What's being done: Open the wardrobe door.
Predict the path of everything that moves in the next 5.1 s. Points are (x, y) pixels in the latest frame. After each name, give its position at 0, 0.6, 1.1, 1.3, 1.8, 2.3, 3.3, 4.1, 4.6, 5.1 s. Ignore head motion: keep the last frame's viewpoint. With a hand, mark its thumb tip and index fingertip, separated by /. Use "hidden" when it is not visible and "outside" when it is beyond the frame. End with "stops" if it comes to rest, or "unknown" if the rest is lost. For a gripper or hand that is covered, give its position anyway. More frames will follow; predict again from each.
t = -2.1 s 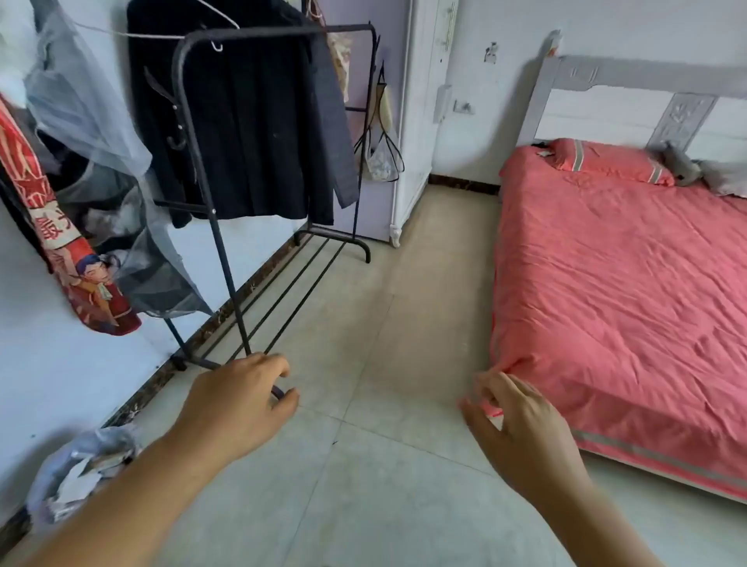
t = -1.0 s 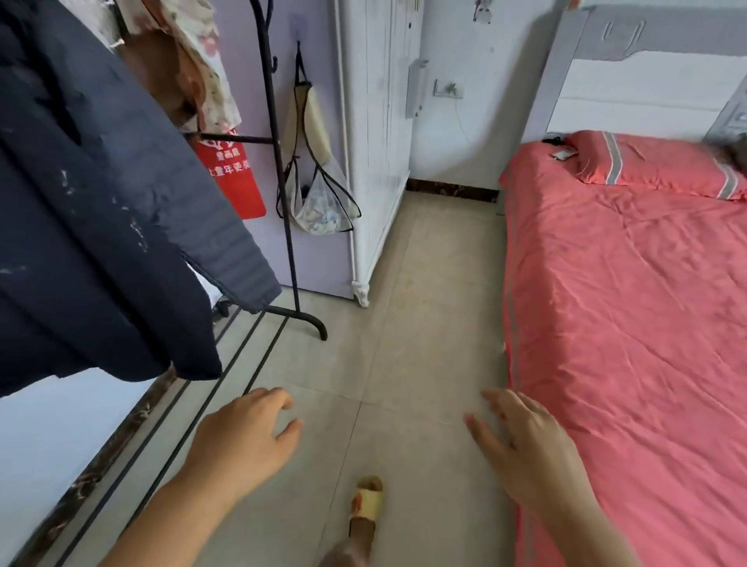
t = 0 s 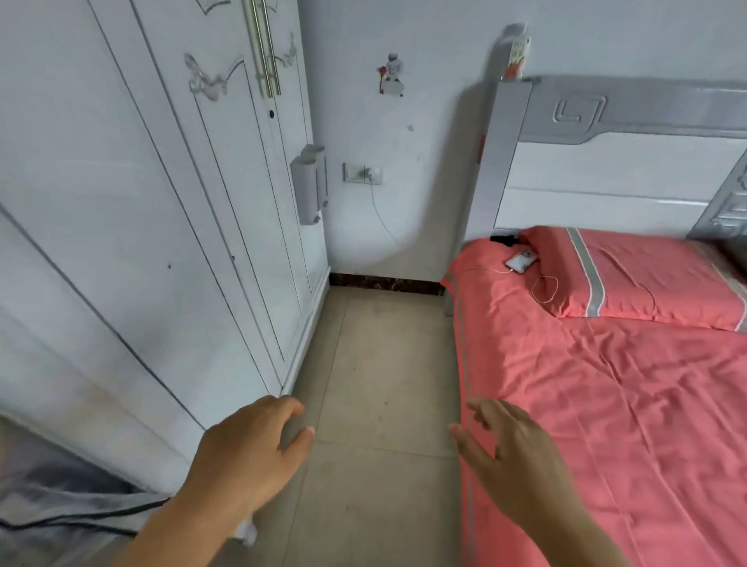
white wardrobe door with gold handle and two cup holders: (293, 93) (293, 93) (293, 93) (293, 93) (293, 93) (270, 45) (331, 34) (366, 33) (368, 31) (384, 17)
left hand: (317, 415)/(313, 396) (355, 194)/(350, 193) (348, 145)/(340, 147) (332, 129)/(322, 131) (287, 85)/(276, 79) (287, 89)/(271, 63) (358, 49)/(340, 27) (389, 53)/(379, 30) (391, 60)/(380, 42) (364, 78)/(352, 70)
right hand: (451, 427)/(461, 406) (404, 180)/(410, 191) (374, 132)/(365, 138) (348, 120)/(340, 119) (278, 73)/(271, 61) (279, 85)/(268, 58) (364, 69)/(366, 52) (406, 50)/(403, 48) (401, 55)/(400, 54) (387, 58)/(382, 58)

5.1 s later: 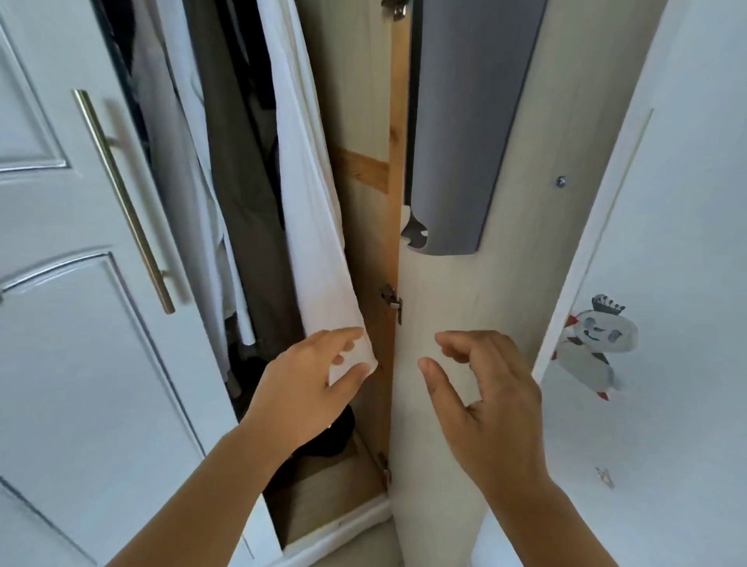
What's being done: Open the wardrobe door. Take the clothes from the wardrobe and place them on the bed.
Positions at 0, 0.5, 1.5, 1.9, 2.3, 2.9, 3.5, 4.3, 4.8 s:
white wardrobe door with gold handle: (64, 246) (64, 246) outside hidden hidden hidden hidden hidden hidden
left hand: (369, 358)/(366, 320) (166, 312)/(140, 270) (98, 402)/(41, 402) outside unknown
right hand: (428, 356)/(436, 338) (227, 328)/(237, 308) (141, 430)/(134, 381) outside outside outside outside outside outside

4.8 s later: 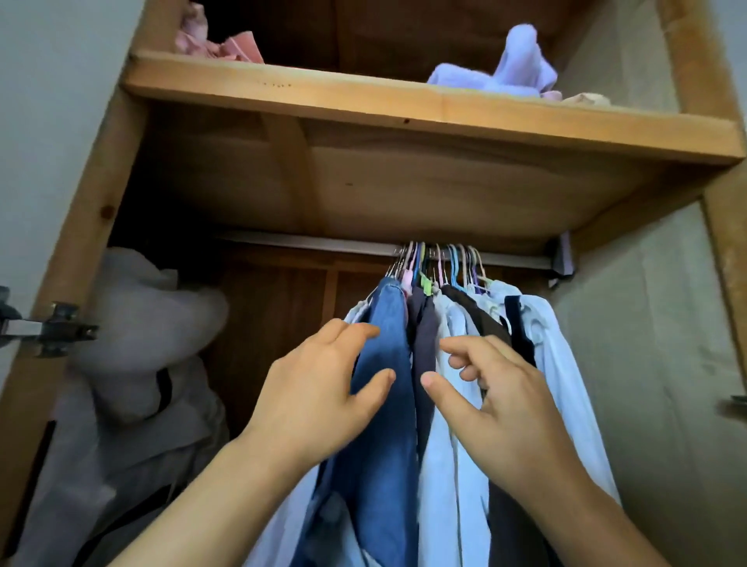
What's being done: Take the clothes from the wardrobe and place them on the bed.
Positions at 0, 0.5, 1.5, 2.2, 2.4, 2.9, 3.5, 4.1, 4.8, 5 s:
pink-collared cartoon dress on a hanger: (274, 532) (274, 532) (359, 374) (349, 361) (342, 360) (309, 433) outside outside hidden hidden
left hand: (397, 362)/(389, 314) (373, 284)/(365, 260) (384, 302)/(370, 310) (356, 277)/(346, 290) (354, 272)/(346, 288) (364, 315)/(350, 329) (335, 459)/(323, 457) unknown
right hand: (425, 379)/(428, 343) (389, 292)/(394, 274) (382, 306)/(382, 285) (389, 305)/(387, 286) (386, 302)/(386, 284) (357, 283)/(352, 295) (320, 373)/(317, 388) unknown

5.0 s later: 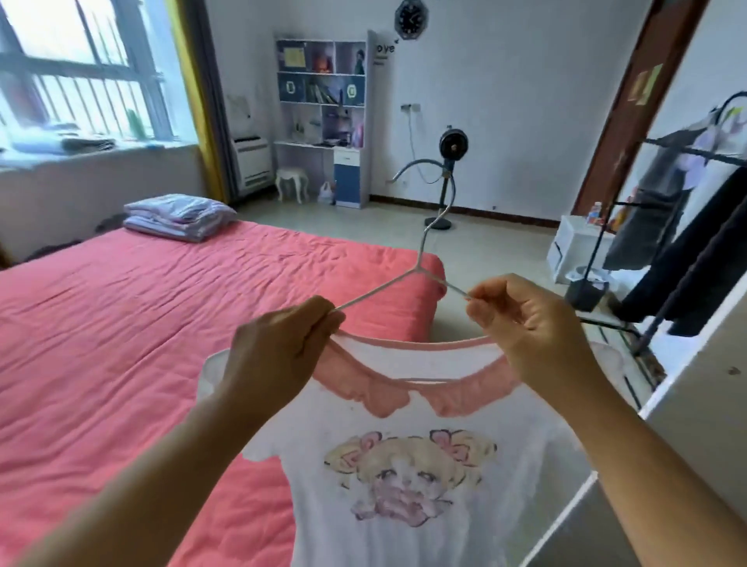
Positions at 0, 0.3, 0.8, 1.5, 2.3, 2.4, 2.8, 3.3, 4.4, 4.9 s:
pink-collared cartoon dress on a hanger: (409, 497) (333, 496) (233, 517) (209, 502) (219, 546) (216, 544) (225, 533) (225, 533) hidden hidden
left hand: (337, 317)/(325, 325) (184, 344)/(180, 359) (31, 388)/(37, 400) (25, 409)/(21, 400) (68, 459)/(49, 466) (64, 460)/(41, 458) (87, 440)/(83, 440) (160, 397)/(156, 391) outside unknown
right hand: (459, 308)/(462, 302) (343, 305)/(349, 280) (194, 328)/(195, 325) (130, 340)/(134, 338) (149, 403)/(146, 401) (152, 404)/(143, 398) (165, 406)/(161, 402) (218, 382)/(215, 382) outside unknown

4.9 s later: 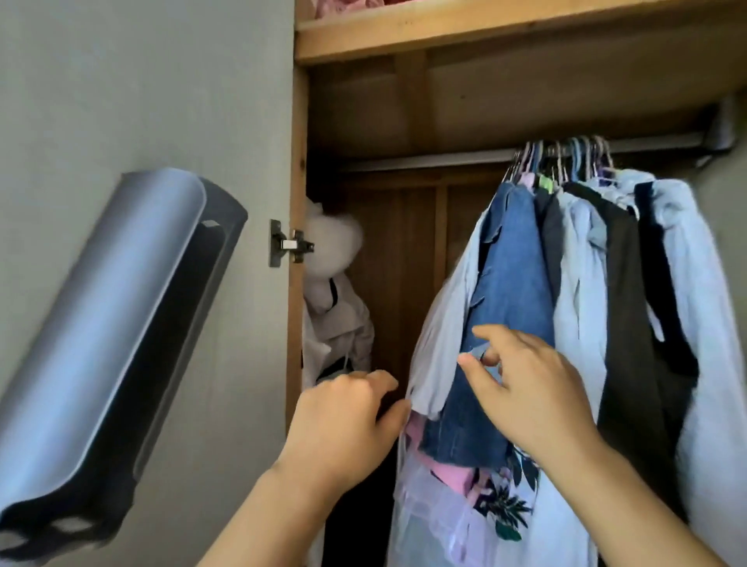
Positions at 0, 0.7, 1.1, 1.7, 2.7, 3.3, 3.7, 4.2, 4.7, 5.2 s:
plain white dress on a hanger: (441, 339) (441, 339) (443, 320) (441, 301) (500, 265) (495, 256) (474, 261) (458, 260) (435, 252) (409, 250)
left hand: (419, 393)/(409, 368) (497, 198)/(487, 193) (488, 212)/(482, 207) (497, 189)/(482, 190) (510, 152)/(507, 137) (515, 147)/(511, 137) (500, 143)/(496, 142) (495, 142)/(487, 142) (479, 135)/(477, 142) (477, 117)/(474, 127)
right hand: (459, 349)/(469, 323) (494, 196)/(495, 171) (518, 200)/(521, 184) (522, 187)/(525, 177) (511, 150)/(521, 153) (521, 138)/(529, 144) (507, 153)/(519, 143) (509, 159)/(514, 142) (505, 157)/(512, 145) (512, 157)/(515, 153)

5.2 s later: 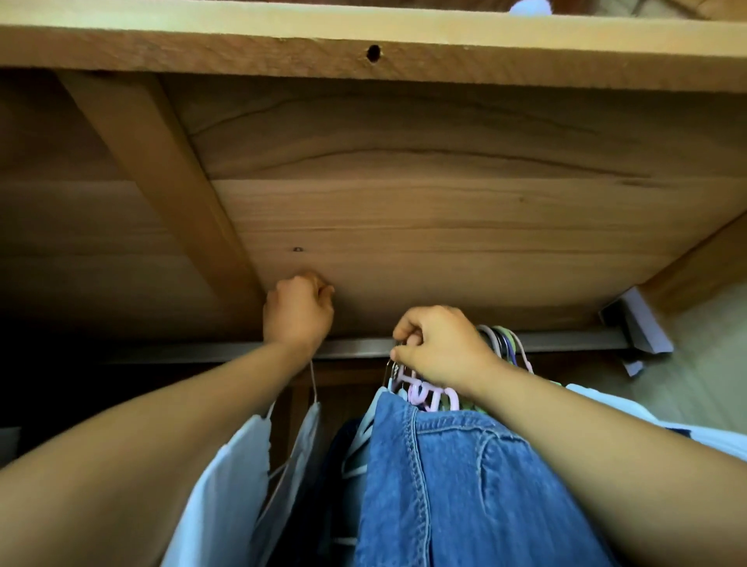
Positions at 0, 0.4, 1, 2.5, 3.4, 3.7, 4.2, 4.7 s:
plain white dress on a hanger: (239, 503) outside hidden hidden hidden hidden hidden hidden
left hand: (329, 284)/(326, 299) (278, 321)/(278, 329) unknown
right hand: (388, 348)/(391, 341) (344, 337)/(350, 322) unknown

